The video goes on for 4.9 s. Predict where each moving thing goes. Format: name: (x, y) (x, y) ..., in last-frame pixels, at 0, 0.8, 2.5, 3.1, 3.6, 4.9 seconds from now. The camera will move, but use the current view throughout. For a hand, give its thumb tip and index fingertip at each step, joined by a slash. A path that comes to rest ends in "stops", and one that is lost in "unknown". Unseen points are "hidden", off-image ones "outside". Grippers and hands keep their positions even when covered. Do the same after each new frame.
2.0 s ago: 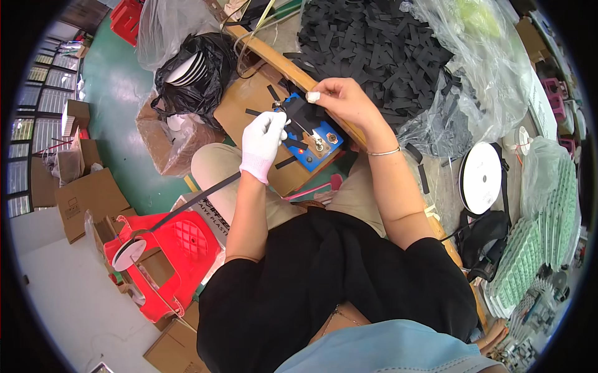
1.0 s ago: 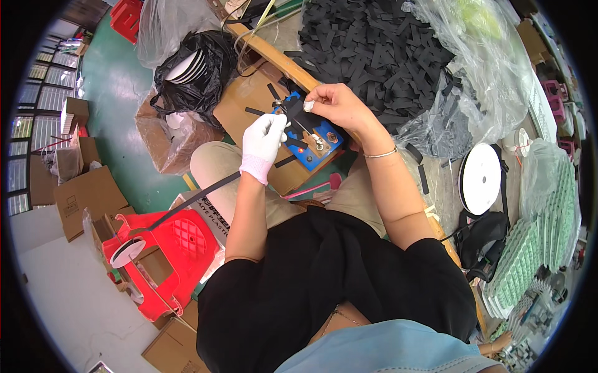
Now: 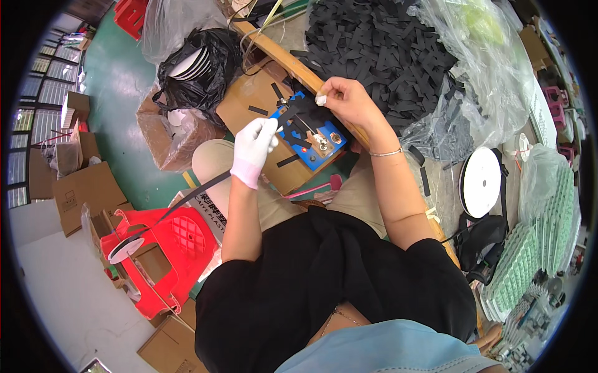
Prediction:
long black ribbon: (211, 183) (213, 191) (203, 197) (213, 190) (209, 197) (222, 181)
left hand: (272, 122)/(278, 131) (277, 131)/(278, 141) (264, 123)/(271, 129) (290, 109)/(293, 117) (282, 121)/(284, 130) (298, 113)/(302, 120)
right hand: (319, 97)/(321, 98) (329, 99)/(333, 100) (365, 62)/(381, 49) (317, 95)/(316, 97) (324, 97)/(326, 98) (331, 94)/(327, 95)

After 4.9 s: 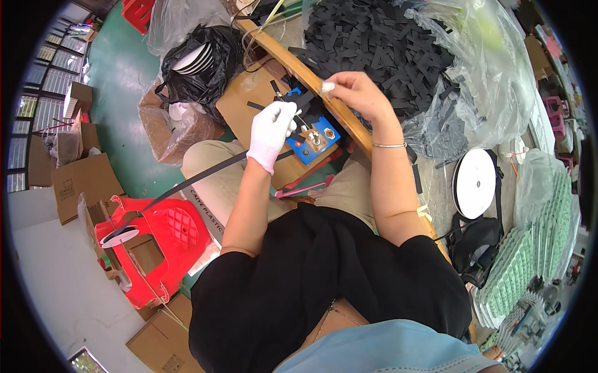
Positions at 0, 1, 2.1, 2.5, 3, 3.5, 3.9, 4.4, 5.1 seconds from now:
left hand: (293, 106)/(297, 113) (278, 123)/(279, 132) (286, 109)/(288, 117) (282, 121)/(282, 127) (273, 122)/(274, 133) (273, 122)/(275, 133) (271, 122)/(274, 132) (288, 106)/(288, 116) (274, 120)/(275, 130)
right hand: (326, 89)/(323, 90) (327, 95)/(330, 96) (309, 98)/(308, 98) (326, 91)/(328, 94) (327, 95)/(331, 95) (326, 94)/(330, 94) (340, 69)/(342, 67) (314, 95)/(316, 96) (325, 94)/(330, 95)

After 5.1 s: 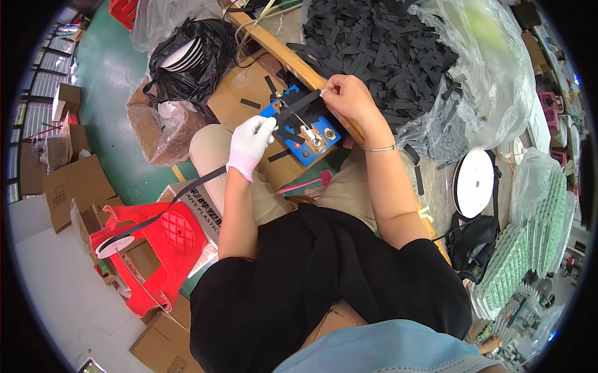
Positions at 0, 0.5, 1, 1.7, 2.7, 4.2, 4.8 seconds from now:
left hand: (272, 121)/(273, 132) (285, 107)/(288, 118) (288, 108)/(288, 119) (277, 120)/(277, 131) (291, 109)/(291, 119) (285, 108)/(287, 116) (273, 123)/(275, 133)
right hand: (326, 94)/(331, 94) (315, 95)/(322, 95) (313, 100)/(314, 97) (324, 95)/(330, 93) (312, 100)/(311, 100) (314, 93)/(314, 97) (325, 94)/(330, 93)

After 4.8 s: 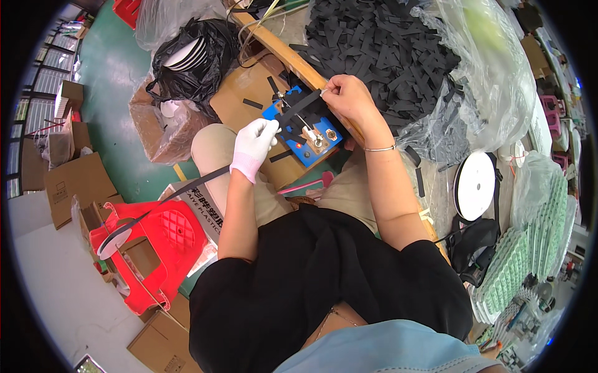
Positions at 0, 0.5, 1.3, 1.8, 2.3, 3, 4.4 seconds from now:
left hand: (275, 124)/(277, 134) (282, 110)/(285, 120) (282, 110)/(287, 120) (281, 113)/(286, 122) (275, 115)/(280, 124) (291, 113)/(292, 121) (282, 113)/(285, 123)
right hand: (327, 95)/(332, 94) (312, 96)/(313, 98) (339, 63)/(323, 65) (365, 55)/(356, 52) (331, 86)/(333, 115) (321, 101)/(320, 101) (322, 91)/(323, 95)

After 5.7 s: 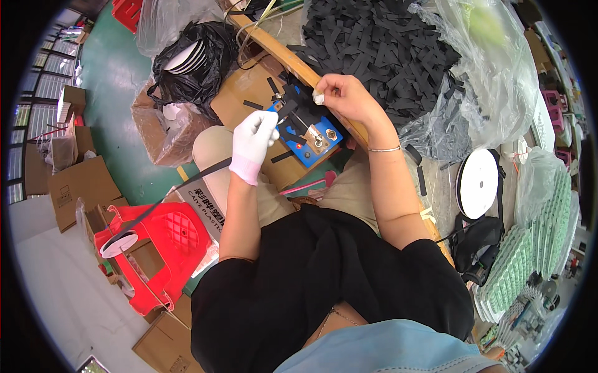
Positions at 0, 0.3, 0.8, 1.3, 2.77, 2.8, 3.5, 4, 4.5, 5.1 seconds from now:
long black ribbon: (211, 170) (217, 169) (212, 175) (213, 175) (215, 176) (215, 177) (216, 175) (208, 180) (208, 183) (212, 175)
left hand: (273, 115)/(278, 122) (288, 110)/(290, 115) (276, 112)/(282, 117) (280, 113)/(282, 118) (279, 117)/(282, 121) (279, 117)/(282, 121) (284, 113)/(286, 118) (275, 125)/(276, 134) (272, 124)/(273, 134) (282, 114)/(285, 122)
right hand: (317, 95)/(319, 95) (313, 100)/(312, 100) (338, 79)/(332, 67) (322, 81)/(320, 82) (344, 73)/(340, 76) (343, 73)/(340, 76) (312, 105)/(309, 103) (326, 95)/(328, 97) (325, 95)/(328, 96) (315, 100)/(312, 100)

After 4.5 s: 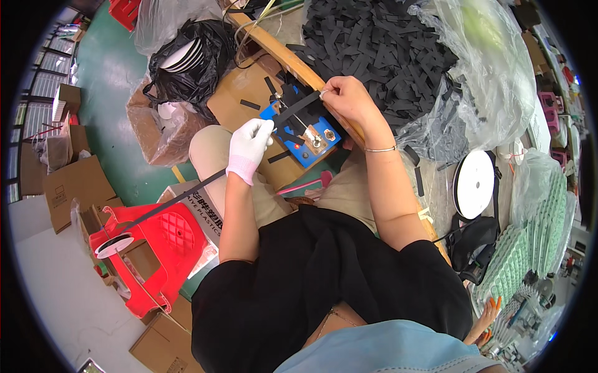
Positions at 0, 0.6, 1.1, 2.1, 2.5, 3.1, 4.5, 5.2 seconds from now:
left hand: (271, 123)/(272, 133) (281, 113)/(285, 121) (274, 123)/(275, 133) (285, 114)/(287, 122) (271, 125)/(273, 133) (274, 113)/(277, 118) (282, 110)/(285, 117) (273, 127)/(274, 134)
right hand: (325, 95)/(328, 95) (315, 99)/(312, 99) (325, 96)/(328, 96) (318, 100)/(317, 101) (327, 95)/(331, 94) (316, 94)/(316, 95) (313, 94)/(312, 97) (327, 96)/(330, 95)

